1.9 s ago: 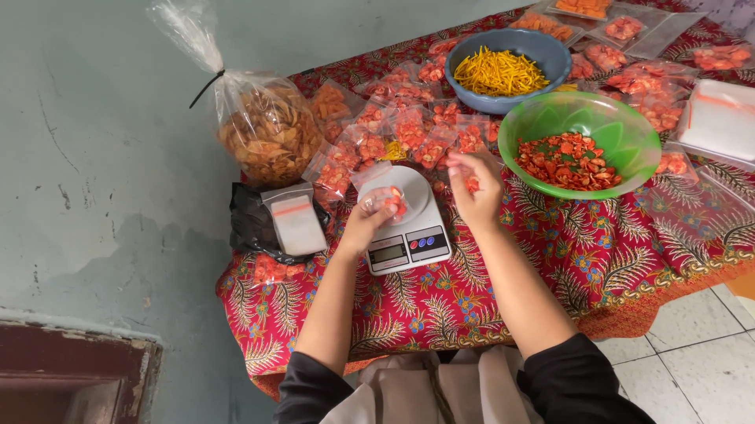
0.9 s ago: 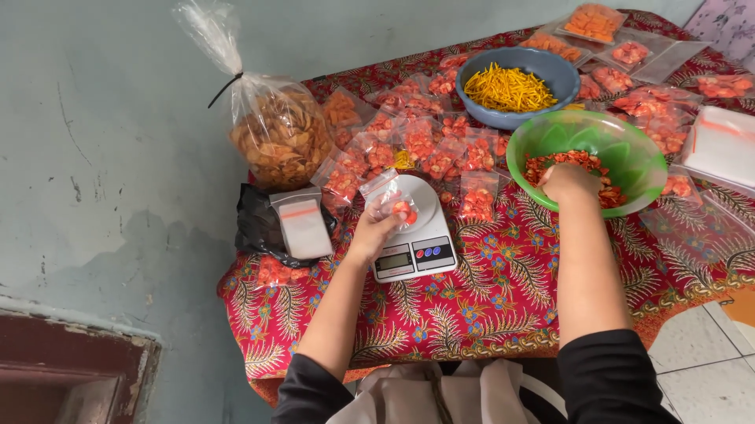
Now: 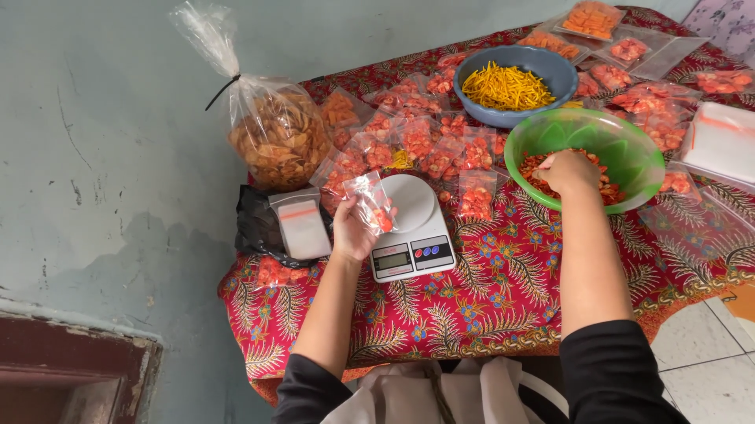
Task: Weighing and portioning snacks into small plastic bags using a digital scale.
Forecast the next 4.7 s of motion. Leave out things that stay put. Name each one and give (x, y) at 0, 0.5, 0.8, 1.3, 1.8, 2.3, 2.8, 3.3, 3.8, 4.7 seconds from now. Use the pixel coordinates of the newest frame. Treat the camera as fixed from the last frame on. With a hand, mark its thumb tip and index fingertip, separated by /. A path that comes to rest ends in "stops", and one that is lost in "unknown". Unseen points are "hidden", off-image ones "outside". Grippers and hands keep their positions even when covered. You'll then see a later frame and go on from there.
small clear zip bag of orange-red snacks: (373, 205) (381, 210) (385, 212) (399, 209) (399, 208) (403, 215) (408, 210) (411, 216) (383, 183) (392, 185)
pinch of orange-red snack pieces: hidden (530, 145) (443, 158) (418, 181) (407, 190) hidden hidden hidden hidden hidden
left hand: (353, 194)/(368, 193) (387, 208)/(384, 201) (405, 220)/(375, 195) (414, 220)/(393, 195) (413, 219)/(389, 195) (420, 222)/(399, 196) (414, 226)/(403, 190) (419, 235)/(412, 210) (391, 200)/(377, 180) (409, 209)/(400, 189)
right hand: (542, 173)/(540, 172) (528, 145)/(533, 140) (441, 159)/(446, 154) (414, 177)/(418, 170) (405, 197)/(405, 189) (407, 207)/(403, 202) (415, 200)/(408, 197) (414, 196)/(413, 198) (424, 177)/(420, 166) (413, 187)/(413, 178)

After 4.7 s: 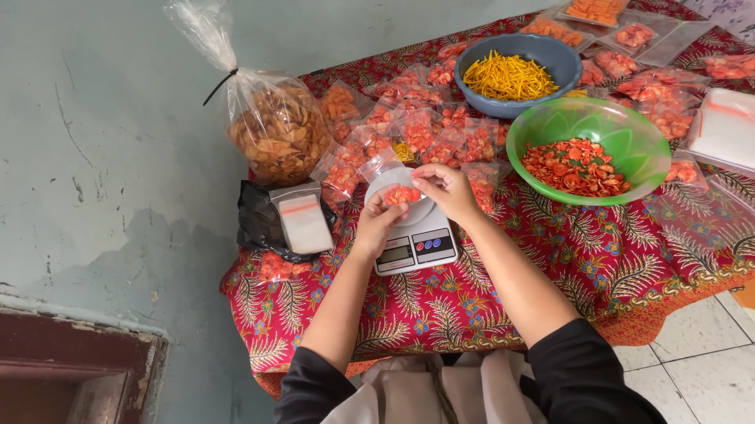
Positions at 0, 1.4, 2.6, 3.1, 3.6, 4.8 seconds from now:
small clear zip bag of orange-red snacks: (390, 181) (386, 189) (388, 190) (385, 198) (395, 199) (405, 208)
left hand: (408, 205)/(399, 185) (398, 205)/(395, 187) (399, 206)/(397, 190) (387, 211)/(384, 194) (397, 212)/(377, 189) (421, 234)/(398, 190)
right hand: (412, 183)/(411, 174) (531, 178)/(543, 170) (547, 166)/(547, 170) (534, 160)/(541, 153) (586, 175)/(590, 167) (553, 168)/(556, 160)

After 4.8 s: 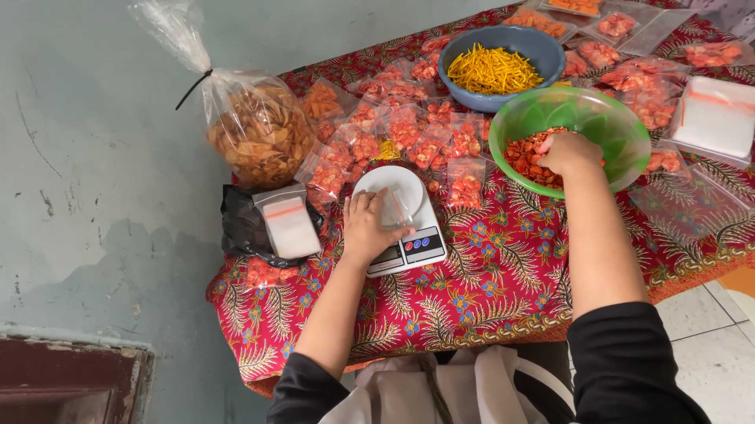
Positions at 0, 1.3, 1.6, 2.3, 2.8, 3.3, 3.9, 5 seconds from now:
small clear zip bag of orange-red snacks: (394, 208) (396, 208) (397, 210) (397, 209) (399, 208) (377, 197) (378, 197) (387, 214)
pinch of orange-red snack pieces: hidden (408, 197) (399, 199) (395, 206) hidden hidden hidden hidden
left hand: (411, 234)/(386, 190) (416, 224)/(383, 193) (417, 226)/(386, 192) (413, 224)/(385, 192) (410, 223)/(393, 191) (391, 205)/(385, 198) (396, 214)/(389, 194) (386, 218)/(373, 196)
right hand: (540, 163)/(543, 154) (411, 198)/(409, 190) (401, 203)/(398, 196) (403, 206)/(403, 200) (403, 200)/(402, 192) (478, 147)/(479, 139) (536, 175)/(529, 177) (447, 157)/(446, 152)

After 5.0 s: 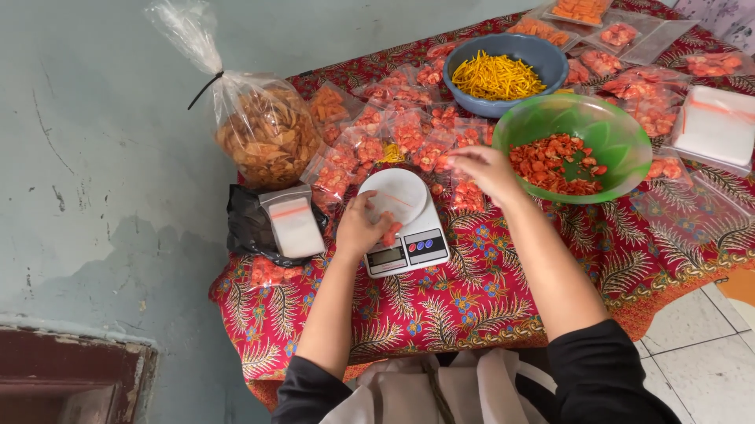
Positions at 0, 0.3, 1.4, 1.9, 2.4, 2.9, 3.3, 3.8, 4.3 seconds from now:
pinch of orange-red snack pieces: (445, 163) (416, 173) (412, 191) (402, 200) hidden hidden hidden hidden hidden
left hand: (388, 218)/(376, 196) (412, 221)/(375, 190) (414, 219)/(391, 192) (417, 216)/(393, 189) (435, 225)/(429, 199) (392, 209)/(395, 206) (394, 203)/(408, 195) (397, 203)/(402, 206) (398, 204)/(403, 207)
right hand: (450, 159)/(449, 154) (418, 171)/(417, 168) (414, 186)/(411, 185) (405, 203)/(402, 198) (504, 165)/(453, 124) (405, 241)/(392, 147) (398, 255)/(396, 161) (372, 291)/(358, 212) (378, 275)/(386, 194)

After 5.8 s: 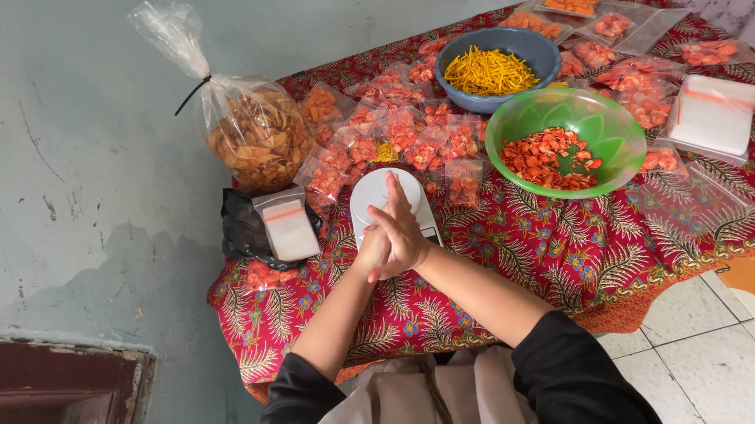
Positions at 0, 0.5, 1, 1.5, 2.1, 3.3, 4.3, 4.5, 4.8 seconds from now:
left hand: (398, 213)/(409, 202) (397, 205)/(417, 198) (365, 268)/(398, 215) (388, 220)/(403, 220) (368, 251)/(405, 209) (388, 210)/(392, 200) (415, 236)/(391, 197) (414, 235)/(393, 196) (415, 230)/(392, 196)

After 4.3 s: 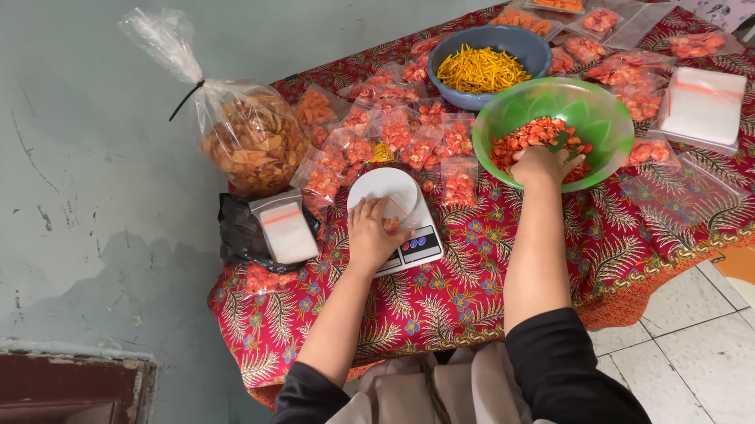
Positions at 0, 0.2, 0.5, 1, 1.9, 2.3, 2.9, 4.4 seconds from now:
small clear zip bag of orange-red snacks: (395, 216) (397, 217) (397, 214) (394, 212) (396, 204) (348, 188) (333, 188) (314, 157)
pinch of orange-red snack pieces: hidden hidden (506, 153) (407, 187) hidden hidden hidden hidden
left hand: (412, 236)/(387, 197) (411, 235)/(389, 197) (412, 230)/(388, 197) (409, 225)/(382, 199) (410, 225)/(404, 216) (359, 197)/(359, 189) (344, 198)/(344, 196) (327, 173)/(311, 161)
right hand: (520, 170)/(519, 154) (512, 169)/(515, 161) (513, 156)/(514, 154) (409, 185)/(412, 179) (409, 173)/(395, 165) (424, 162)/(407, 154) (406, 181)/(404, 163) (400, 171)/(405, 139)

